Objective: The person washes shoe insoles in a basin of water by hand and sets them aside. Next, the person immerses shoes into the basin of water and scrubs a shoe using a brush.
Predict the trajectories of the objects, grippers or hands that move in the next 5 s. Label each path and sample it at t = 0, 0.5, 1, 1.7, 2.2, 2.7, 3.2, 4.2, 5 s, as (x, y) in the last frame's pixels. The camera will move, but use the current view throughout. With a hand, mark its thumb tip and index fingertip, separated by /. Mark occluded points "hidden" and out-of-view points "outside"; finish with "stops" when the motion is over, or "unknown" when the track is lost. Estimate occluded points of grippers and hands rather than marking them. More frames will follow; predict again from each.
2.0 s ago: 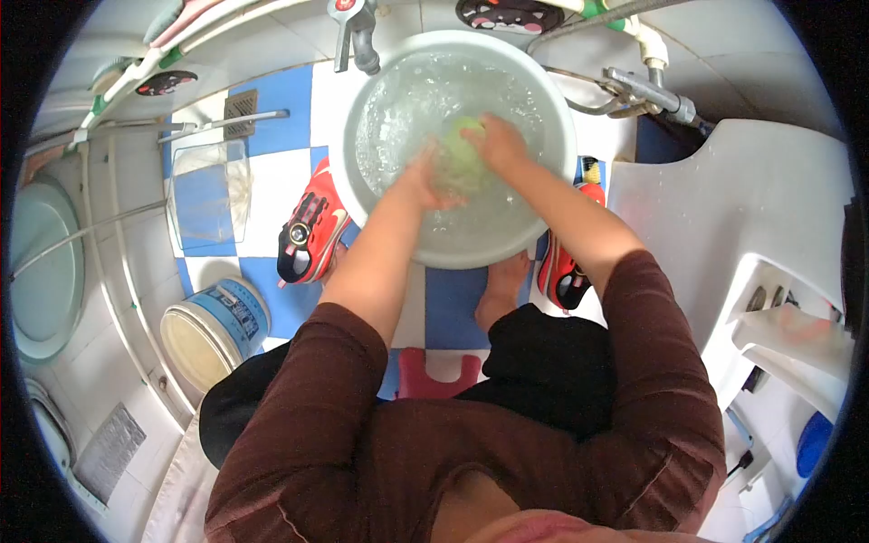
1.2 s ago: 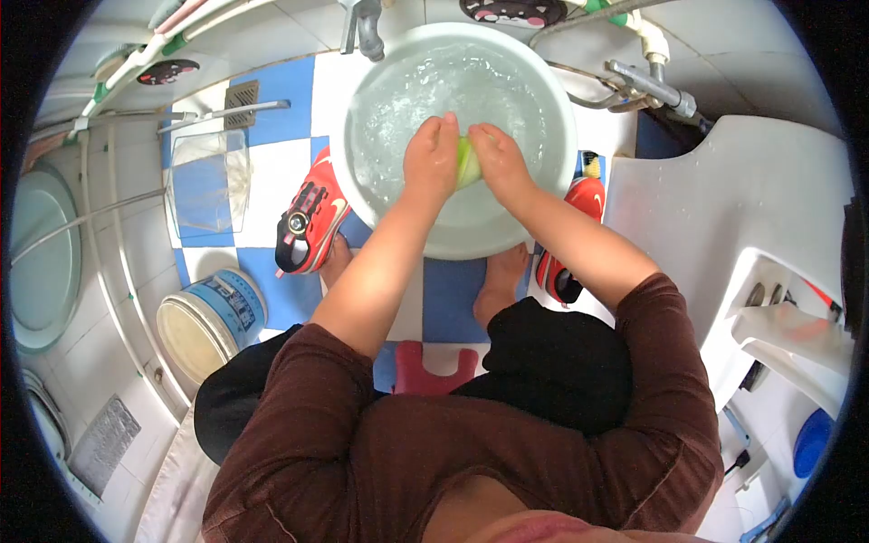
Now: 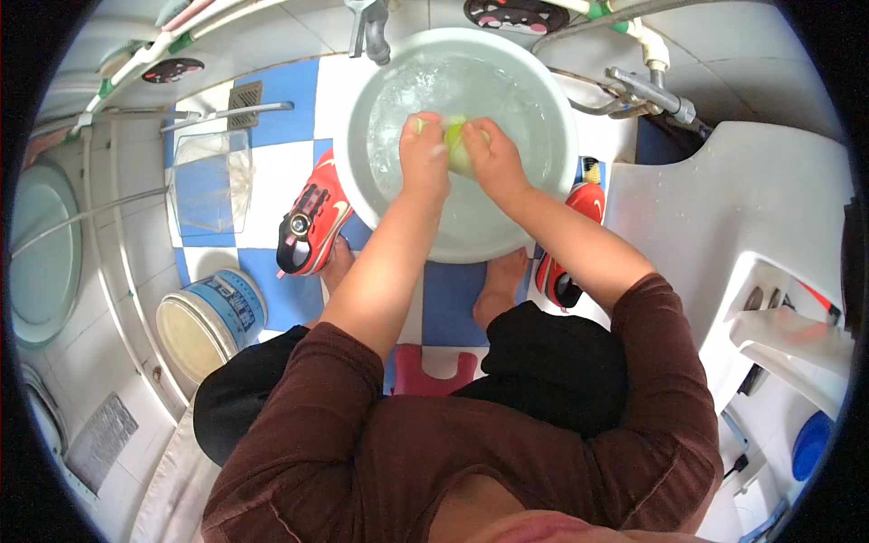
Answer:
pair of green insoles: (458, 147) (471, 161) (450, 151) (456, 159) (440, 153) (463, 154) (445, 153) (447, 156) (449, 149)
left hand: (432, 119)/(436, 116) (447, 148)/(464, 165) (442, 110)/(456, 128) (443, 147)/(423, 143) (410, 118)/(432, 135) (434, 135)/(432, 148) (435, 114)/(460, 133) (421, 143)/(427, 147) (422, 144)/(446, 152)
right hand: (464, 131)/(465, 132) (474, 139)/(490, 134) (465, 146)/(473, 137) (464, 137)/(481, 130) (447, 151)/(453, 116) (471, 152)/(488, 130) (442, 161)/(452, 123) (458, 168)/(476, 120) (471, 160)/(473, 146)

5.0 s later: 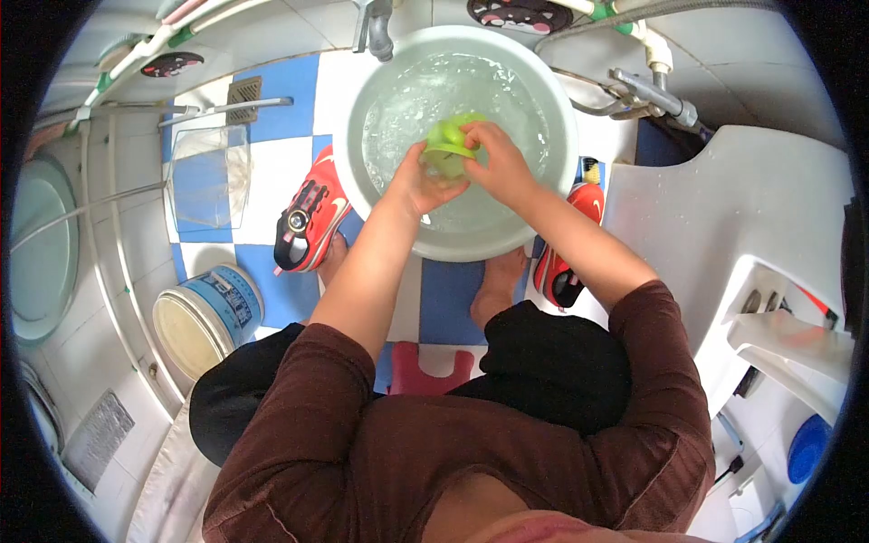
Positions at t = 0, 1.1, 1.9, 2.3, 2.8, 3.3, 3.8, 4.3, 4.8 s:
pair of green insoles: (449, 147) (444, 161) (461, 150) (452, 148) (465, 165) (455, 133) (468, 152) (465, 153) (456, 137)
left hand: (423, 141)/(446, 150) (427, 147)/(444, 145) (449, 135)/(453, 147) (416, 117)/(452, 126) (448, 141)/(431, 159) (435, 124)/(451, 120) (453, 126)/(457, 136) (457, 145)/(449, 161) (424, 109)/(459, 118)
right hand: (472, 158)/(473, 145) (462, 162)/(452, 152) (465, 133)/(493, 122) (453, 144)/(463, 133) (475, 147)/(490, 145) (461, 136)/(477, 123) (484, 126)/(486, 133) (481, 124)/(486, 141) (465, 115)/(474, 106)

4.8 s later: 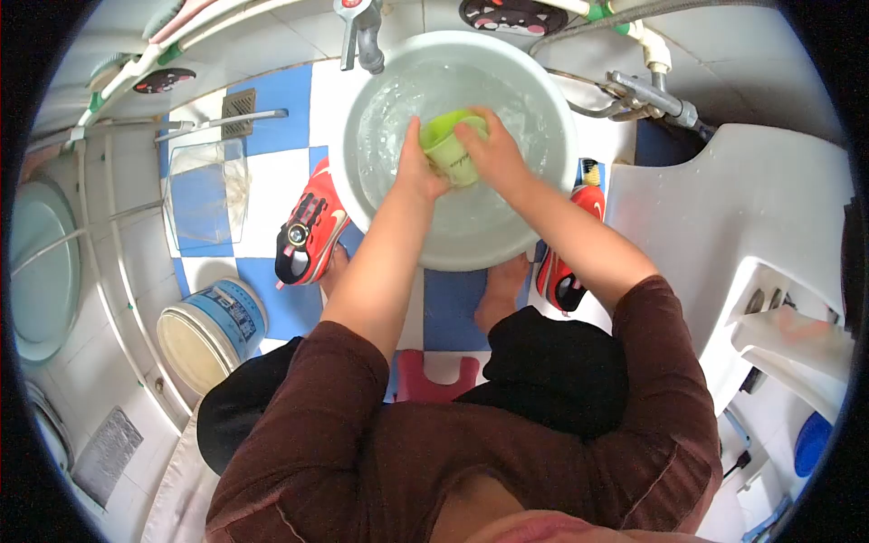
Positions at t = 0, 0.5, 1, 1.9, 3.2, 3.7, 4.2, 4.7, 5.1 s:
pair of green insoles: (452, 145) (467, 174) (454, 148) (466, 151) (592, 219) (526, 280) (493, 307) (483, 230) (403, 184)
left hand: (419, 117)/(456, 125) (449, 120)/(452, 144) (439, 126)/(457, 143) (426, 146)/(440, 168) (521, 82)/(533, 68) (647, 187)/(572, 176) (604, 218)/(544, 196) (529, 134)/(453, 126) (345, 120)/(367, 70)
right hand: (461, 124)/(469, 113) (469, 144)/(453, 161) (461, 130)/(477, 116) (471, 135)/(491, 124) (662, 108)/(655, 105) (506, 92)/(464, 94) (467, 142)/(432, 181) (466, 99)/(418, 122) (500, 41)/(396, 62)

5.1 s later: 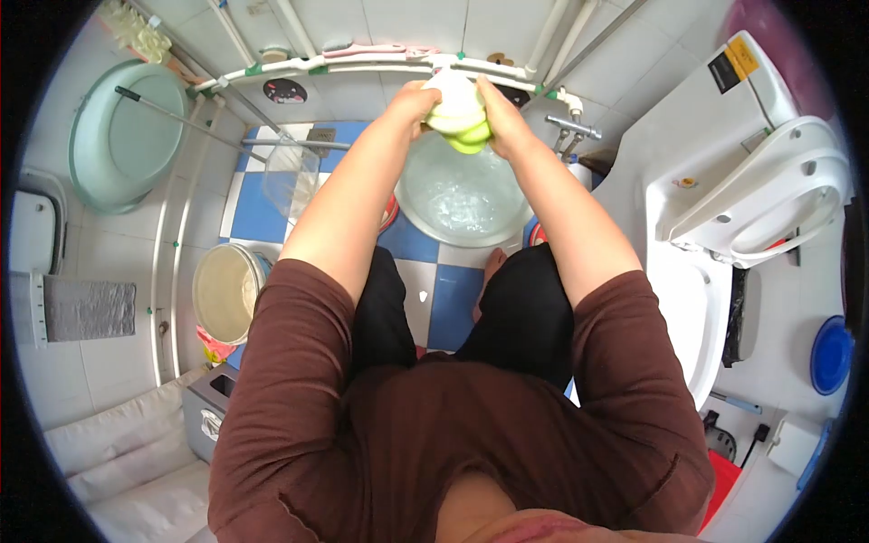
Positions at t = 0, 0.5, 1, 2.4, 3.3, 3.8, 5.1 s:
pair of green insoles: (459, 111) (441, 107) (351, 122) (213, 430) stops
red sneaker: (388, 212) (388, 212) (388, 212) (388, 212) (358, 208) (420, 172) (440, 178)
red sneaker: (539, 235) (539, 235) (539, 235) hidden (549, 252) (539, 189) (490, 181)
left hand: (443, 97)/(449, 90) (417, 75)/(427, 91) (340, 107)/(343, 104) (196, 382)/(179, 390) (328, 218)/(327, 217) (398, 163)/(389, 164) (455, 179)/(422, 161)
right hand: (484, 76)/(460, 84) (456, 90)/(452, 89) (423, 153)/(430, 149) (236, 227)/(248, 216) (559, 272)/(569, 270) (566, 186)/(565, 185) (486, 177)/(507, 176)

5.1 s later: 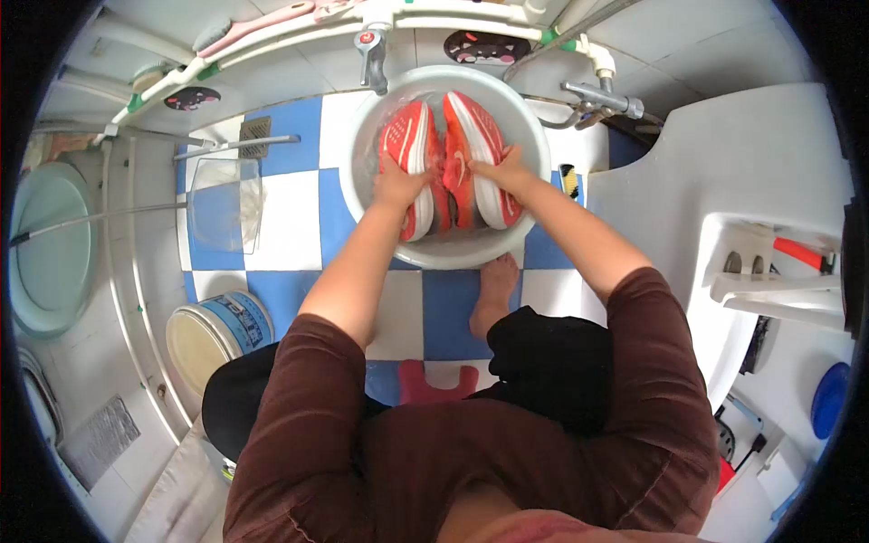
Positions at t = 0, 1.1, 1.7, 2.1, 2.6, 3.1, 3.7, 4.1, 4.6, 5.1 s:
left hand: (430, 173)/(381, 150) (424, 170)/(375, 151) (438, 174)/(388, 155) (431, 180)/(399, 155) (426, 169)/(367, 149) (438, 170)/(399, 141) (424, 164)/(366, 146) (436, 166)/(386, 146) stops
right hand: (473, 165)/(501, 153) (462, 163)/(496, 130) (457, 175)/(499, 146) (465, 171)/(494, 147) (466, 162)/(511, 121) (453, 180)/(472, 178) (456, 163)/(501, 120) (456, 170)/(496, 141) (460, 160)/(489, 129) (455, 174)/(499, 147)

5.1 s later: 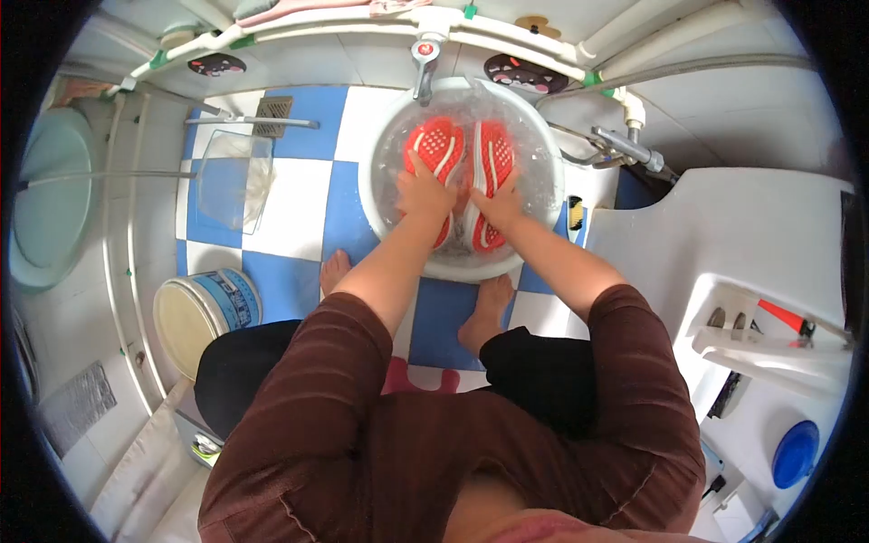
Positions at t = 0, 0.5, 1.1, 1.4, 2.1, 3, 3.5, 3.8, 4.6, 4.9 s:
red sneaker: (432, 174) (427, 168) (433, 173) (430, 172) (433, 173) (452, 211) (463, 198) (468, 200) (289, 180) (240, 134)
red sneaker: (492, 182) (490, 177) (494, 177) (498, 173) (491, 176) (560, 214) (594, 214) (608, 197) (566, 178) (560, 158)
left hand: (452, 188)/(406, 153) (452, 175)/(412, 142) (456, 182)/(410, 154) (454, 184)/(422, 144) (456, 176)/(407, 148) (494, 229)/(396, 147) (493, 230)/(405, 126) (490, 237)/(387, 121) (224, 186)/(253, 102) (259, 140)/(189, 117)
right hand: (472, 191)/(517, 171) (478, 170)/(516, 142) (479, 187)/(521, 165) (477, 181)/(517, 160) (474, 183)/(519, 161) (538, 228)/(632, 185) (573, 230)/(665, 193) (587, 219)/(678, 183) (595, 202)/(598, 136) (543, 167)/(620, 142)

